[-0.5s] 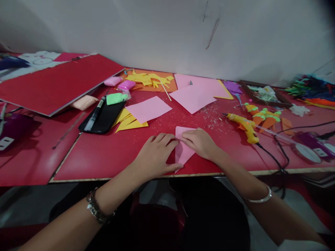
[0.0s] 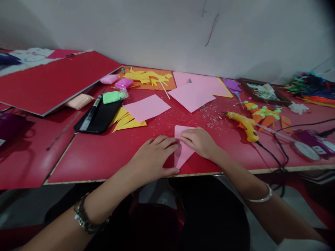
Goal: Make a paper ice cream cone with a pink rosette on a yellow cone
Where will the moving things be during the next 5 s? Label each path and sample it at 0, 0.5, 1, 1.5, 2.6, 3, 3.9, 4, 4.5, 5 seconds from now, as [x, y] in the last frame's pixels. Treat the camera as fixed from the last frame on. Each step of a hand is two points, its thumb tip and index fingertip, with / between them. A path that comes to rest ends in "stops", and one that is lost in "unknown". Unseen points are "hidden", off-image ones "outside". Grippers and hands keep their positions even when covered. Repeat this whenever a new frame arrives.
folded pink paper sheet: [183, 148] [184, 146] [186, 144] [186, 143] [189, 161] [180, 156] [176, 147] [176, 147] [175, 146] [180, 142]
left hand: [179, 169]/[182, 145] [178, 172]/[180, 145] [177, 173]/[182, 144] [176, 174]/[181, 144] [164, 146]/[170, 145] [169, 164]/[181, 153] [165, 159]/[161, 158] [165, 157]/[158, 159] [157, 152]/[162, 134] [160, 163]/[179, 158]
right hand: [180, 137]/[186, 143] [180, 155]/[183, 137] [193, 153]/[194, 133] [211, 138]/[200, 134] [199, 159]/[192, 139] [197, 153]/[186, 148] [181, 155]/[183, 156] [180, 154]/[183, 154] [181, 150]/[185, 151] [181, 150]/[184, 150]

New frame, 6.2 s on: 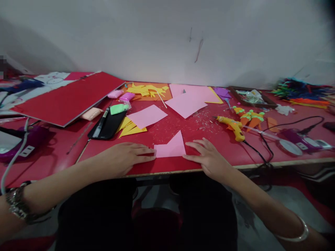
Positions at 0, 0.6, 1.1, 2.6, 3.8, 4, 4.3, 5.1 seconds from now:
pink paper strip: hidden hidden hidden [184, 146] [199, 144] [204, 120] [170, 101] [155, 92]
left hand: [133, 162]/[157, 159] [139, 163]/[157, 160] [164, 141]/[170, 134] [173, 144]/[172, 137] [172, 145]/[172, 135] [171, 147]/[170, 137] [170, 150]/[171, 140] [169, 157]/[164, 134]
right hand: [203, 161]/[184, 157] [175, 157]/[168, 140] [181, 140]/[176, 144] [185, 138]/[181, 139] [203, 144]/[198, 141] [205, 124]/[199, 119] [173, 99]/[170, 95] [161, 103]/[157, 101]

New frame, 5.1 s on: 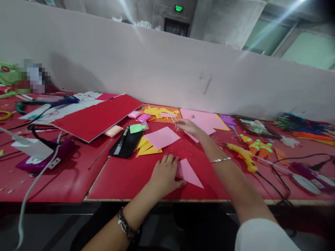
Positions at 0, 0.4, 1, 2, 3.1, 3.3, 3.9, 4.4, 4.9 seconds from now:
folded pink paper sheet: [187, 173] [180, 166] [196, 189] [188, 179] [187, 179] [186, 179] [186, 179] [186, 180] [187, 175]
left hand: [185, 183]/[179, 158] [178, 178]/[185, 163] [187, 210]/[196, 184] [180, 186]/[174, 190] [176, 179]/[170, 190] [176, 179]/[169, 189] [175, 187]/[178, 176] [170, 191]/[180, 176] [168, 189]/[178, 175]
right hand: [177, 127]/[173, 126] [197, 178]/[191, 157] [208, 185]/[204, 186] [202, 179]/[204, 185] [198, 175]/[206, 183] [198, 174]/[205, 182] [198, 173]/[204, 181] [199, 173]/[201, 176] [185, 205]/[175, 194]

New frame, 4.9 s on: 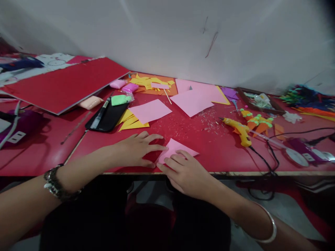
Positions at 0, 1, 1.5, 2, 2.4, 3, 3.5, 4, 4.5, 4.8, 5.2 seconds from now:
folded pink paper sheet: [175, 149] [176, 153] [173, 155] [184, 150] [167, 152] [164, 140] [164, 153] [176, 129] [158, 132] [157, 131] [166, 136]
left hand: [153, 162]/[166, 148] [155, 163]/[168, 148] [153, 167]/[168, 149] [176, 153]/[178, 148] [166, 143]/[157, 145] [155, 136]/[150, 141] [161, 143]/[162, 144] [138, 125]/[140, 132] [161, 143]/[169, 121] [160, 136]/[167, 125] [168, 145]/[174, 139]
right hand: [169, 177]/[160, 167] [208, 169]/[201, 158] [186, 176]/[180, 156] [195, 146]/[190, 146] [176, 141]/[171, 139] [193, 133]/[191, 132] [172, 146]/[172, 150] [196, 128]/[196, 135] [171, 137]/[167, 141] [175, 139]/[173, 129] [164, 160]/[170, 134]

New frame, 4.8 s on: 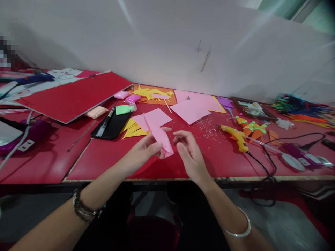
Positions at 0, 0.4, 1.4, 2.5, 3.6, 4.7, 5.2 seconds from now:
folded pink paper sheet: [160, 137] [168, 142] [169, 143] [164, 129] [173, 138] [164, 146] [162, 144]
left hand: [163, 142]/[169, 132] [171, 150]/[176, 144] [152, 135]/[151, 142] [163, 138]/[161, 146] [168, 145]/[167, 145] [170, 148]/[170, 150] [169, 146]/[167, 144]
right hand: [177, 144]/[175, 135] [167, 164]/[172, 139] [190, 147]/[179, 140] [182, 140]/[184, 130] [171, 148]/[169, 150] [176, 146]/[173, 149] [177, 145]/[180, 147]

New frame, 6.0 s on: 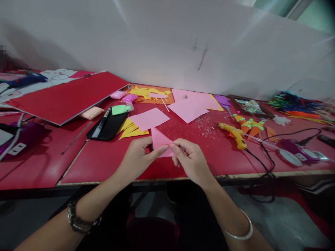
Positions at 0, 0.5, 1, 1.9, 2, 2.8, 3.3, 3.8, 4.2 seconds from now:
folded pink paper sheet: [162, 144] [168, 148] [171, 142] [168, 144] [168, 146] [172, 147] [172, 149] [173, 148] [171, 141]
left hand: [167, 147]/[164, 149] [169, 152]/[152, 161] [164, 145]/[152, 158] [163, 144]/[150, 155] [162, 143]/[149, 154] [166, 149]/[158, 162] [167, 150]/[161, 165] [166, 150]/[160, 167] [162, 143]/[155, 162]
right hand: [173, 145]/[172, 156] [172, 147]/[177, 157] [176, 143]/[176, 151] [165, 158]/[168, 137] [165, 162]/[171, 131] [173, 147]/[172, 144] [171, 149]/[170, 144] [176, 144]/[177, 158] [181, 148]/[166, 140]

